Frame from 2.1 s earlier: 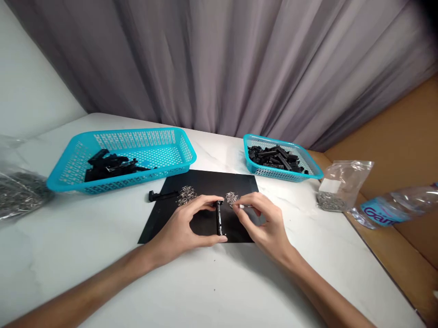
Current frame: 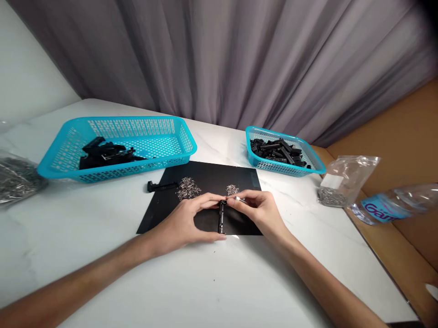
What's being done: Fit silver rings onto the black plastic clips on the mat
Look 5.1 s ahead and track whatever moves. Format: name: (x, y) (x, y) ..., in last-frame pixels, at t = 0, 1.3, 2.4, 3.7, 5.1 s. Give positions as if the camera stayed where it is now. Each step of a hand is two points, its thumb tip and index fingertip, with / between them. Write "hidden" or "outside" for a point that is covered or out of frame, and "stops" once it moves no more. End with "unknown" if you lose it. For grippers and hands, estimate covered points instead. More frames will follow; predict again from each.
right hand: (229, 201)/(229, 201) (236, 207)/(234, 207) (242, 205)/(236, 204) (238, 205)/(233, 205) (236, 208)/(232, 211)

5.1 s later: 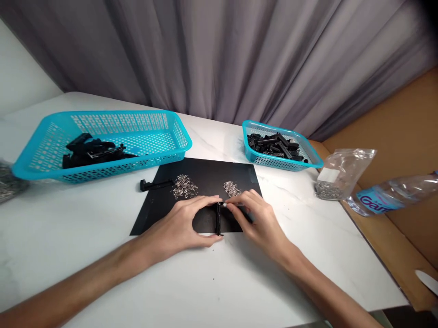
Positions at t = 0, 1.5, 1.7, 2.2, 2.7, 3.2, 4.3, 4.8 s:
black plastic clip: (155, 185) (150, 172) (159, 180) (172, 180) (182, 186) (184, 187) (192, 182) (187, 191)
left hand: (218, 237)/(220, 201) (161, 177)/(161, 175) (169, 174)/(167, 170) (173, 165)/(175, 169) (188, 194)/(180, 180) (192, 201)/(189, 184) (204, 206)/(206, 206) (200, 197)/(201, 199)
right hand: (234, 205)/(229, 209) (202, 216)/(187, 207) (205, 207)/(196, 212) (205, 210)/(196, 210) (208, 197)/(200, 200) (208, 197)/(194, 196) (205, 207)/(213, 192) (214, 201)/(212, 200)

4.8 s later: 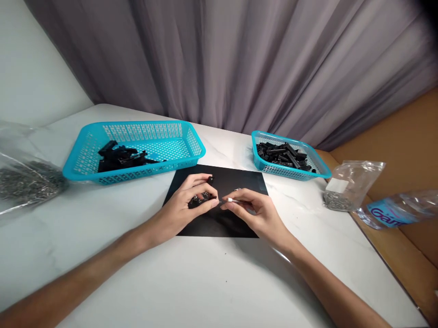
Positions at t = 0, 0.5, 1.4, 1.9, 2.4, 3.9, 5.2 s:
black plastic clip: (204, 194) (204, 186) (217, 199) (219, 201) (219, 203) (218, 205) (217, 209)
left hand: (216, 200)/(216, 202) (209, 201)/(212, 202) (218, 211)/(222, 184) (220, 217)/(225, 182) (218, 216)/(225, 187) (218, 217)/(223, 189) (217, 218)/(221, 191)
right hand: (230, 204)/(226, 203) (235, 201)/(234, 202) (239, 201)/(231, 202) (231, 211)/(229, 209) (228, 215)/(226, 217) (231, 220)/(223, 222) (236, 217)/(230, 220)

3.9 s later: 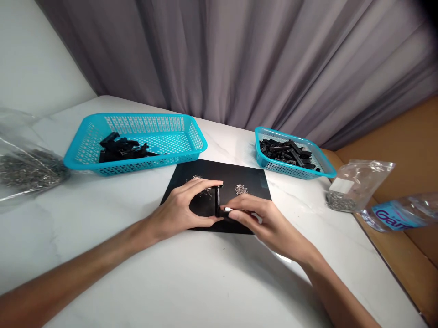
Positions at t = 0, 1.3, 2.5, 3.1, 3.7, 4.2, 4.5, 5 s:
black plastic clip: (218, 200) (216, 204) (216, 197) (220, 200) (222, 192) (221, 188) (225, 196) (229, 206)
left hand: (217, 212)/(222, 184) (216, 214)/(220, 186) (220, 215)/(220, 183) (223, 219)/(225, 186) (227, 209)/(230, 205) (222, 207)/(228, 207) (231, 215)/(224, 176) (234, 225)/(231, 190)
right hand: (230, 216)/(222, 218) (235, 213)/(229, 216) (262, 194)/(260, 194) (256, 197)/(252, 197) (239, 204)/(240, 195) (235, 204)/(231, 204) (247, 198)/(243, 197) (245, 196)/(241, 195)

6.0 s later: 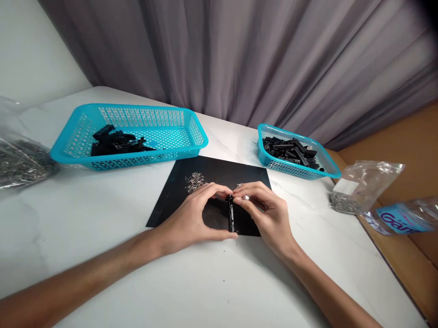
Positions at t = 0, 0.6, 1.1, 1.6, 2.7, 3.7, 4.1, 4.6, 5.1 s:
black plastic clip: (231, 214) (229, 213) (228, 213) (227, 219) (229, 219) (226, 207) (292, 146) hidden hidden
left hand: (236, 234)/(232, 199) (235, 231)/(230, 198) (230, 232)/(228, 200) (228, 235)/(230, 205) (228, 237)/(231, 205) (224, 222)/(228, 195) (140, 131)/(135, 135) (126, 128)/(118, 129) unknown
right hand: (239, 199)/(236, 202) (243, 205)/(228, 201) (238, 198)/(232, 198) (233, 200)/(233, 202) (245, 206)/(238, 208) (225, 214)/(229, 214) (296, 143)/(295, 147) (251, 177)/(248, 177) (210, 217)/(202, 201)

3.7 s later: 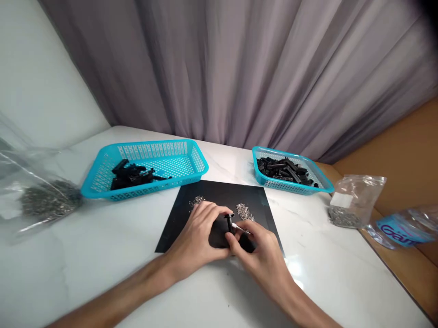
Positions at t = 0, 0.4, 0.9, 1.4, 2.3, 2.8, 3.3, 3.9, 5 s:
black plastic clip: (230, 228) (287, 166) hidden hidden hidden hidden hidden hidden hidden
black plastic clip: hidden hidden hidden hidden (197, 197) (213, 212) (219, 222) (221, 220) (221, 231)
left hand: (230, 243)/(231, 216) (156, 165)/(151, 167) (143, 162)/(136, 162) unknown
right hand: (230, 235)/(233, 235) (289, 164)/(290, 166) (251, 197)/(249, 198) (217, 238)/(208, 223) (227, 231)/(225, 236) (241, 220)/(235, 219) (240, 215)/(241, 216) (229, 230)/(228, 235) (221, 245)/(225, 248)

